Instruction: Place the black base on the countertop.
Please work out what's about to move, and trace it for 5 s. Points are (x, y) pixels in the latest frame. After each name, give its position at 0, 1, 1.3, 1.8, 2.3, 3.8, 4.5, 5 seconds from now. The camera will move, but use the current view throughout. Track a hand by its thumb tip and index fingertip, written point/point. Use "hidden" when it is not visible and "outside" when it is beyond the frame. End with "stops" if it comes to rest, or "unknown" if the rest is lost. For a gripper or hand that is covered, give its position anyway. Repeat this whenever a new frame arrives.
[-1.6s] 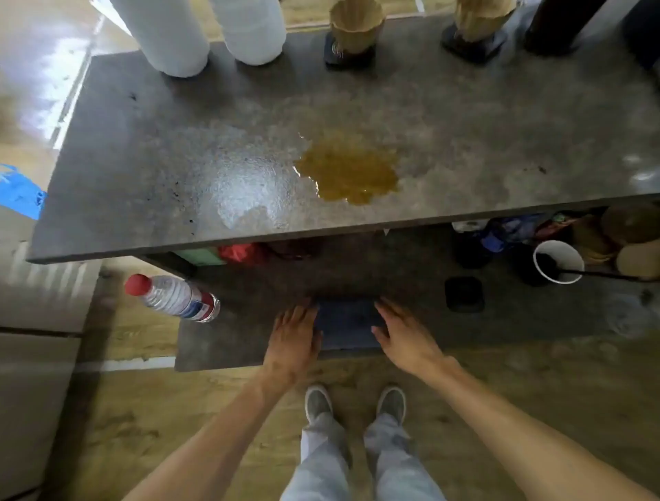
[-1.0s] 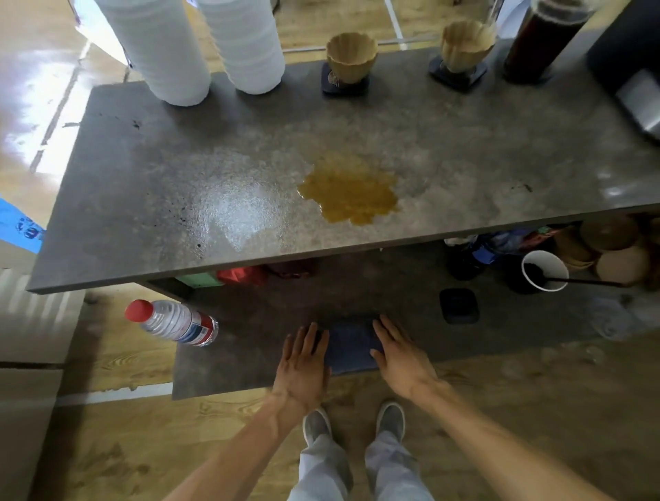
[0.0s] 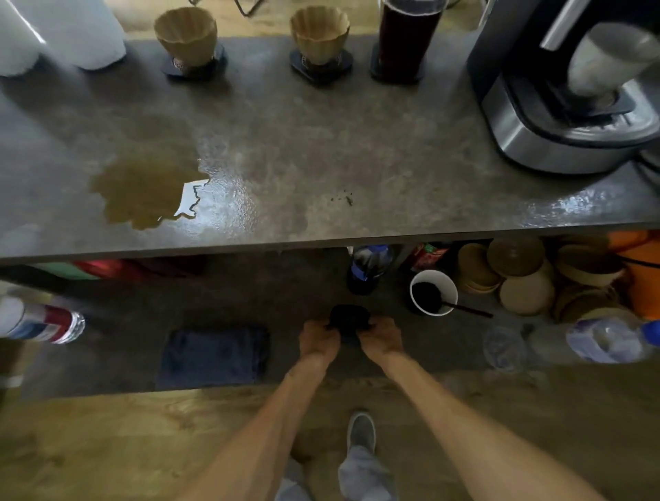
black square coaster with copper pattern: (350, 319) (279, 210) (283, 196) (283, 203) stops
black slotted coaster holder: hidden hidden hidden hidden hidden outside (345, 128) outside
left hand: (330, 330)/(333, 329) (238, 231)/(245, 203) (241, 211)/(244, 186) (234, 172)/(257, 145) (218, 240)/(237, 193) outside (347, 208)/(276, 37) outside
right hand: (364, 332)/(364, 324) (307, 231)/(298, 195) (299, 194)/(303, 167) (353, 248)/(334, 206) (334, 219)/(336, 181) outside (431, 81)/(395, 101) outside

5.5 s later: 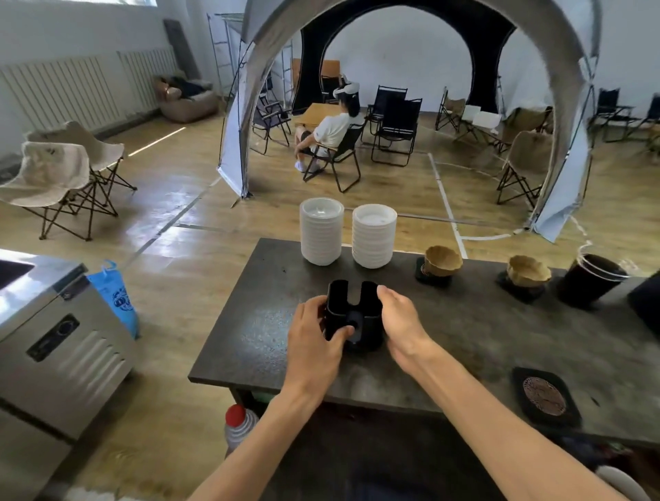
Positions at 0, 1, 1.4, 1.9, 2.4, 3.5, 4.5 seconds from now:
black square coaster with copper pattern: (544, 397) (544, 397) (547, 390) (394, 293) (354, 297) (372, 285) (379, 276)
black slotted coaster holder: (354, 315) (357, 324) (357, 324) (357, 324) (357, 324) (352, 322) (353, 300)
left hand: (352, 328)/(335, 299) (552, 407)/(542, 379) (541, 394)/(537, 374) (364, 296)/(373, 284) (327, 287)/(332, 281) (333, 292)/(321, 307) (347, 251)/(350, 264)
right hand: (380, 289)/(360, 292) (613, 409)/(598, 403) (577, 392)/(569, 387) (422, 288)/(422, 294) (378, 294)/(378, 301) (393, 284)/(391, 284) (400, 279)/(398, 278)

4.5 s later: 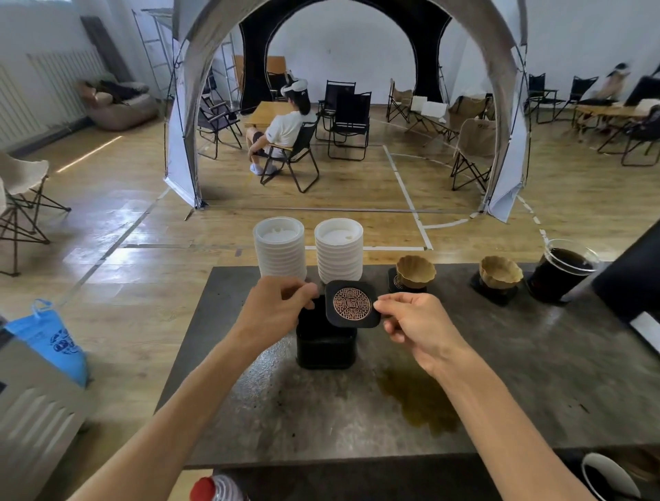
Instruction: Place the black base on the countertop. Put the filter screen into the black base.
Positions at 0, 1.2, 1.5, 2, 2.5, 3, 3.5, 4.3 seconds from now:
black square coaster with copper pattern: (352, 304) (325, 332) (325, 337) (327, 335) (423, 324) (630, 361) (645, 370) hidden
black slotted coaster holder: (326, 337) (326, 334) (326, 334) (327, 332) (423, 318) (631, 355) (646, 362) (646, 368)
left hand: (313, 283)/(318, 297) (289, 328)/(290, 348) (289, 329)/(298, 341) (313, 355)/(311, 330) (408, 345)/(405, 314) (629, 382)/(613, 348) (655, 392)/(634, 360) outside
right hand: (375, 306)/(373, 305) (358, 327)/(351, 337) (363, 326)/(354, 333) (345, 355)/(345, 329) (446, 348)/(448, 316) outside outside outside

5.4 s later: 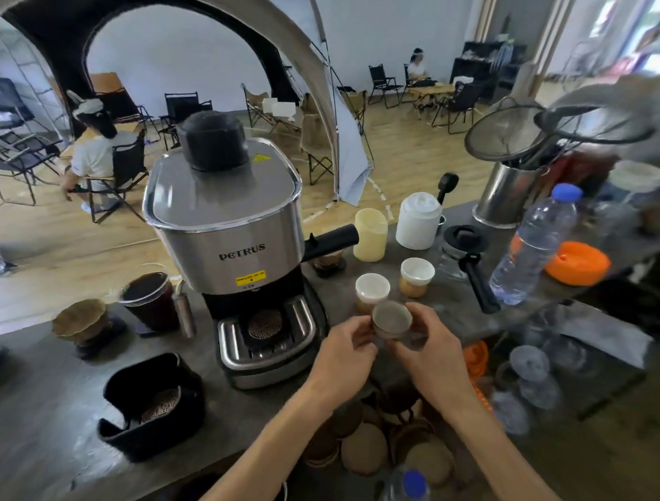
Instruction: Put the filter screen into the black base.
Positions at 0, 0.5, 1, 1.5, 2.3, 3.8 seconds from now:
pale ceramic teacup: (392, 319) (400, 330) stops
black square coaster with copper pattern: (265, 324) (265, 324) (261, 326) (249, 356) (134, 391) (140, 412)
left hand: (368, 348)/(384, 319) (371, 359)/(374, 324) (242, 354)/(243, 326) (211, 422)/(222, 365) (88, 383)/(95, 403) (95, 407)/(75, 446)
right hand: (383, 344)/(398, 307) (403, 348)/(424, 310) (290, 319)/(284, 306) (284, 357)/(277, 341) (169, 362)/(153, 354) (168, 389)/(161, 429)

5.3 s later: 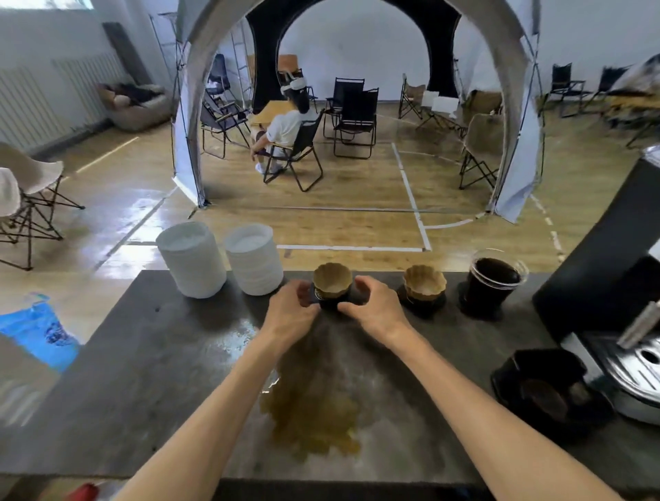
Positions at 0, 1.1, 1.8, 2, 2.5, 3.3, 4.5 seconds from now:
brown fluted cup: (332, 280) (385, 311) stops
black square coaster with copper pattern: (332, 301) (332, 301) (328, 291) (333, 284) (466, 274) (562, 380) (549, 397)
left hand: (318, 306)/(313, 287) (342, 321)/(352, 303) (308, 306)/(314, 304) (311, 296)/(315, 291) (434, 283)/(482, 267) (540, 385)/(536, 365) (445, 345)/(435, 324)
right hand: (338, 306)/(354, 278) (383, 326)/(413, 291) (343, 281)/(338, 275) (350, 270)/(347, 271) (496, 271)/(488, 258) (601, 379)/(591, 358) (615, 370)/(594, 357)

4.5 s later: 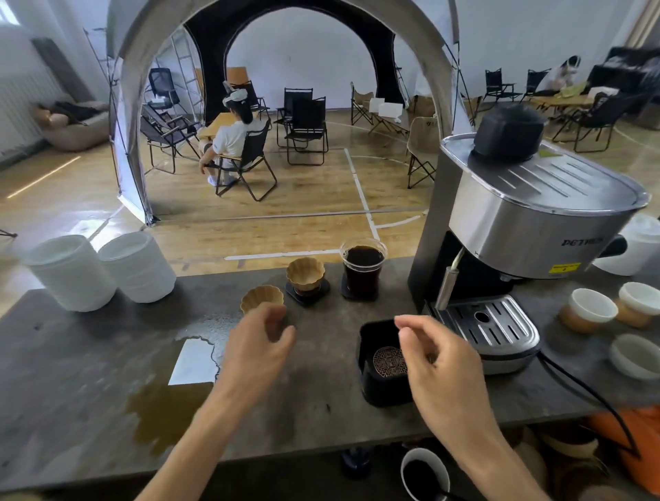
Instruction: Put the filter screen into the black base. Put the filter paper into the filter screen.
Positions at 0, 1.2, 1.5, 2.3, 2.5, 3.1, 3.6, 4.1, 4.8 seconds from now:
brown fluted cup: (262, 301) (194, 289) stops
brown fluted cup: (305, 274) (305, 274) (305, 274) (274, 271) (246, 279) (246, 285) stops
black square coaster with copper pattern: (308, 291) (308, 291) (308, 291) (308, 291) (308, 291) (308, 291) (307, 291) (336, 318) (397, 349)
left hand: (293, 327)/(288, 309) (171, 309)/(184, 284) (199, 301)/(215, 269) (248, 302)/(265, 268) (227, 310)/(239, 278) (248, 326)/(263, 290) (293, 304)/(300, 283) (304, 345)/(308, 306) (383, 369)/(362, 328)
right hand: (403, 328)/(391, 319) (202, 305)/(195, 294) (277, 310)/(274, 296) (273, 302)/(260, 289) (249, 307)/(233, 285) (297, 294)/(302, 274) (322, 306)/(328, 291) (374, 350)/(356, 301) (431, 373)/(408, 328)

